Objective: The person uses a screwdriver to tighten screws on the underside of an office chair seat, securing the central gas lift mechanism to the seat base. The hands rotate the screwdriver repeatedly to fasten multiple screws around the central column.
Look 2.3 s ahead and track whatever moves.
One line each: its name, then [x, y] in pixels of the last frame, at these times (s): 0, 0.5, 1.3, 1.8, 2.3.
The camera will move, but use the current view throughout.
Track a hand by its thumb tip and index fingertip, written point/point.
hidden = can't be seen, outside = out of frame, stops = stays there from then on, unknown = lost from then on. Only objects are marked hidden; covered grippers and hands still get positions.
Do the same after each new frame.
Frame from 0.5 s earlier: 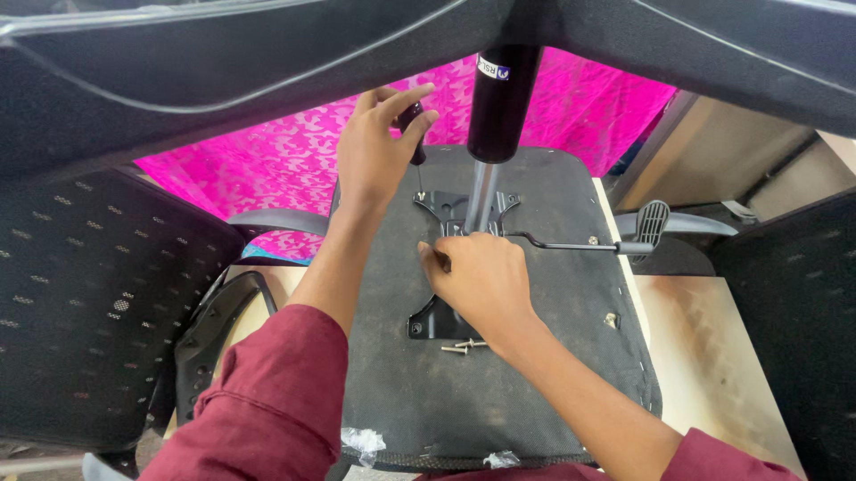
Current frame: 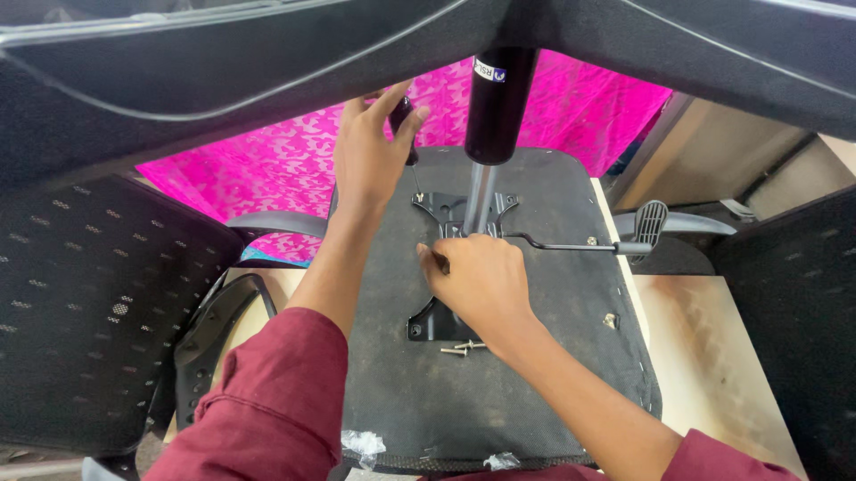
left hand: [423, 111]/[408, 81] [428, 102]/[422, 66] [425, 106]/[424, 69] [412, 102]/[408, 77] [428, 118]/[416, 90]

